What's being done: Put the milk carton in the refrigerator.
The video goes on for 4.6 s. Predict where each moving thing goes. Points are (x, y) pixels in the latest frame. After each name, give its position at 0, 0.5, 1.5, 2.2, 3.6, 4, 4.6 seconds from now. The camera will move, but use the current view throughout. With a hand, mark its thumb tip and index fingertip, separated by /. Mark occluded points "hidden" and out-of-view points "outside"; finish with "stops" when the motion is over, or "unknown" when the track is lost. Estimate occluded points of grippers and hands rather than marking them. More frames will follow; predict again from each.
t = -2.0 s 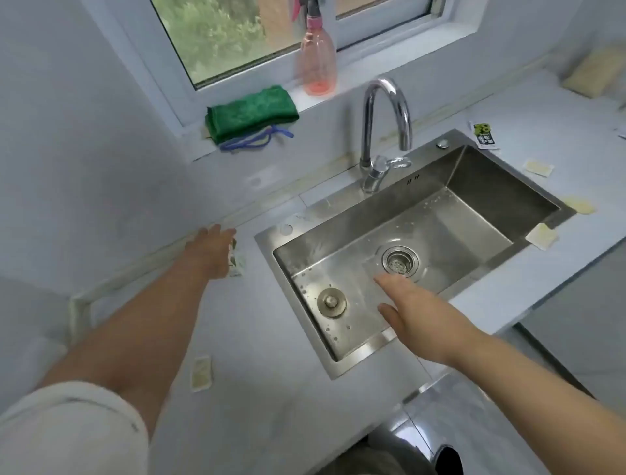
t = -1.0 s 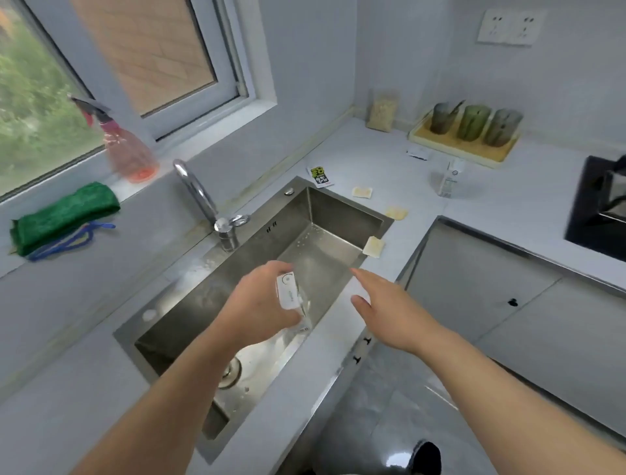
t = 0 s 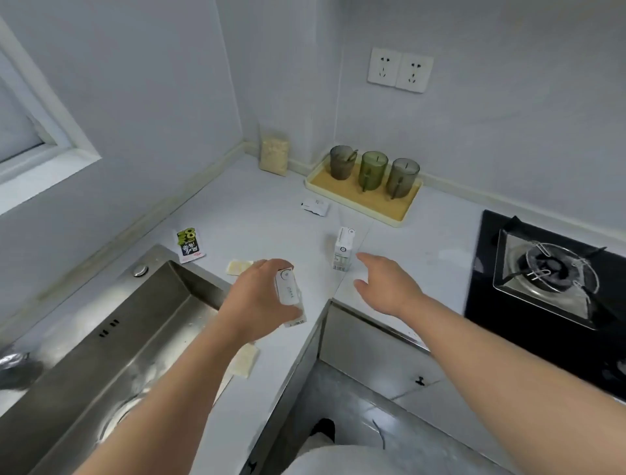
small white milk carton: (290, 294) (305, 267) (370, 232) outside hidden hidden hidden
small white milk carton: (343, 249) (343, 248) (391, 240) outside hidden hidden hidden
left hand: (301, 308)/(292, 264) (316, 281)/(308, 244) (385, 254)/(378, 212) outside unknown
right hand: (359, 277)/(357, 256) (344, 258)/(352, 220) (393, 249)/(390, 208) outside unknown

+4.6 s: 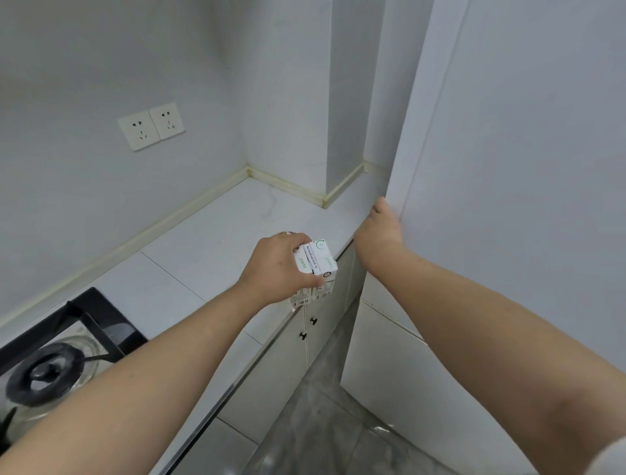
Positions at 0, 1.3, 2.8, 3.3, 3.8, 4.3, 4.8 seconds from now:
small white milk carton: (302, 266) (200, 370) (544, 137) (591, 82) (555, 104) (540, 101) (536, 101)
small white milk carton: (321, 266) (217, 394) (590, 148) outside (589, 99) (575, 90) (568, 85)
white upper refrigerator door: (518, 186) outside outside stops
left hand: (325, 281)/(315, 250) (213, 417)/(216, 365) (575, 173)/(602, 119) outside (567, 104)/(590, 68) (548, 86)/(562, 66) (554, 67)/(562, 54)
right hand: (375, 248)/(376, 247) (309, 395)/(307, 374) (541, 183)/(599, 145) (612, 98)/outside (583, 108)/(610, 83) (564, 105)/(575, 96) (553, 108)/(564, 99)

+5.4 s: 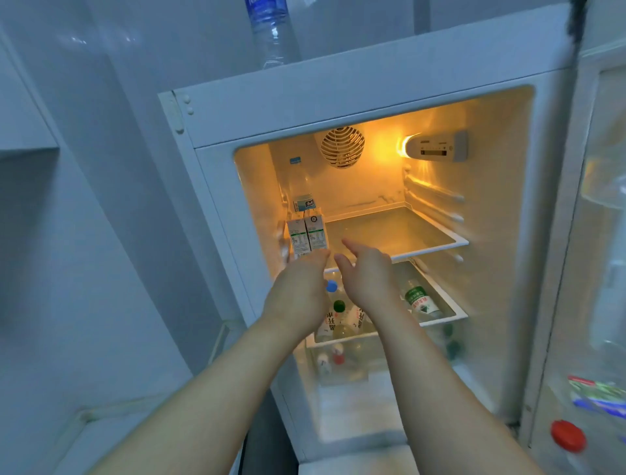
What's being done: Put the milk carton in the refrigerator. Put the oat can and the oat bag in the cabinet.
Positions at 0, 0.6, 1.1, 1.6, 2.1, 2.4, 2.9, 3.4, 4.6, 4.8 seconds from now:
white upper refrigerator door: (587, 274) (587, 274) (587, 274) outside outside (458, 324) (417, 261) (379, 276) hidden hidden
left hand: (319, 282)/(330, 252) outside unknown
right hand: (338, 252)/(342, 237) outside unknown

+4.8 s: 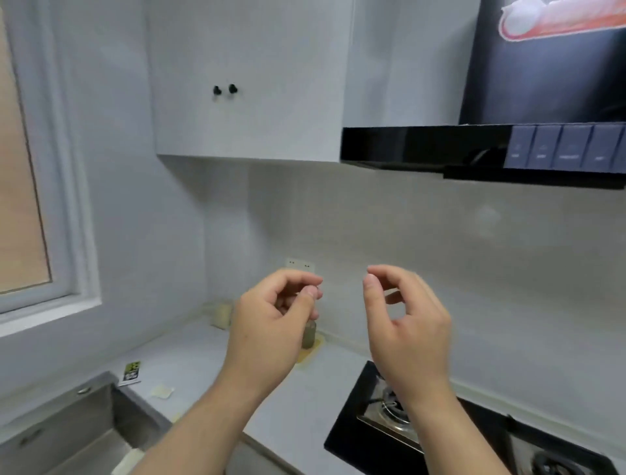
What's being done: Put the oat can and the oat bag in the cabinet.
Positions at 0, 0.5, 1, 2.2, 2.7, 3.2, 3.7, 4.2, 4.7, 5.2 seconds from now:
white cabinet door with black knob: (286, 78) (286, 78) (286, 78) (284, 67) (286, 65) (274, 75) (262, 61) (236, 33) (221, 7) outside
left hand: (308, 291)/(321, 286) (230, 211)/(234, 206) (234, 139)/(237, 133) (229, 88)/(228, 86) (234, 84)/(233, 91) (217, 70)/(208, 78) (183, 58)/(189, 68) (168, 32)/(164, 59) (192, 18)/(165, 31) (249, 5)/(237, 12)
right hand: (373, 279)/(367, 274) (255, 204)/(254, 193) (260, 171)/(255, 162) (282, 155)/(268, 131) (277, 150)/(268, 140) (273, 150)/(267, 132) (275, 155)/(267, 131) (267, 145)/(256, 113) (233, 143)/(258, 113) (264, 141)/(276, 137)

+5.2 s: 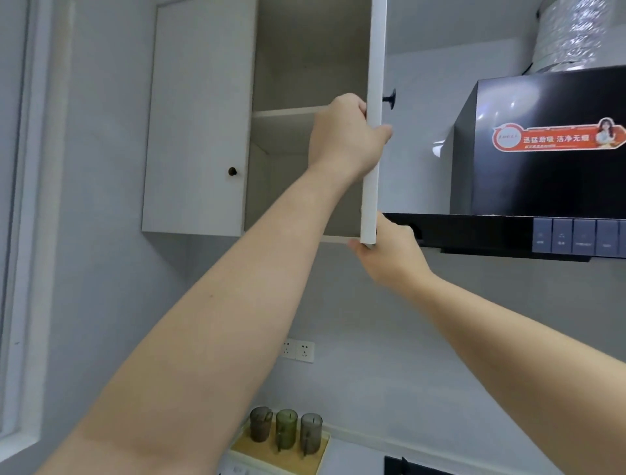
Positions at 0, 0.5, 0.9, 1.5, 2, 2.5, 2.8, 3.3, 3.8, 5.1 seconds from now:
white cabinet door with black knob: (375, 113) (370, 120) (357, 192) stops
left hand: (384, 122)/(364, 126) (375, 145)/(366, 145) (348, 335)/(359, 346) outside outside outside outside outside outside outside
right hand: (359, 237)/(367, 233) (360, 246)/(375, 245) (411, 342)/(412, 311) outside outside outside outside outside outside unknown

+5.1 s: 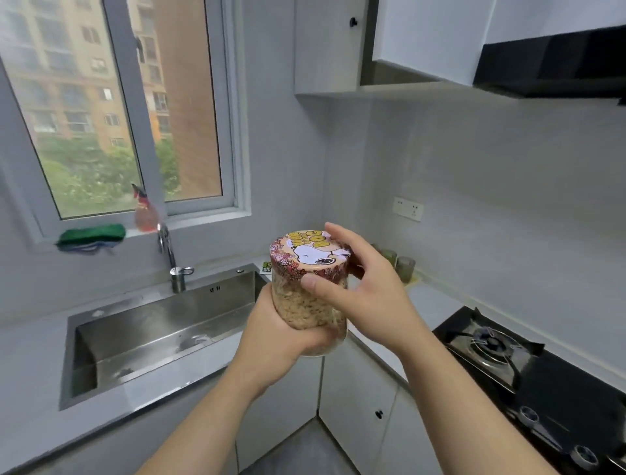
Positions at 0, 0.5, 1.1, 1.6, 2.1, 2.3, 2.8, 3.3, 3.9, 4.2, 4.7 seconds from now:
clear oat can with patterned lid: (310, 290) (320, 172) (340, 96) (390, 40) (435, 49) (434, 54) (428, 56) (445, 55) (451, 53) (449, 53) (400, 78)
left hand: (336, 335)/(305, 283) (336, 195)/(316, 175) (352, 103)/(347, 97) (395, 39)/(395, 49) (434, 40)/(436, 57) (434, 43)/(437, 67) (435, 63)/(433, 67) (460, 69)/(453, 70) (456, 65)/(457, 67) (453, 67)/(449, 70) (363, 124)/(365, 120)
right hand: (303, 283)/(325, 225) (322, 151)/(342, 126) (345, 75)/(348, 72) (398, 15)/(406, 23) (445, 29)/(454, 31) (446, 36)/(455, 38) (433, 74)/(441, 61) (442, 74)/(441, 79) (442, 70)/(454, 74) (442, 70)/(455, 74) (383, 107)/(385, 104)

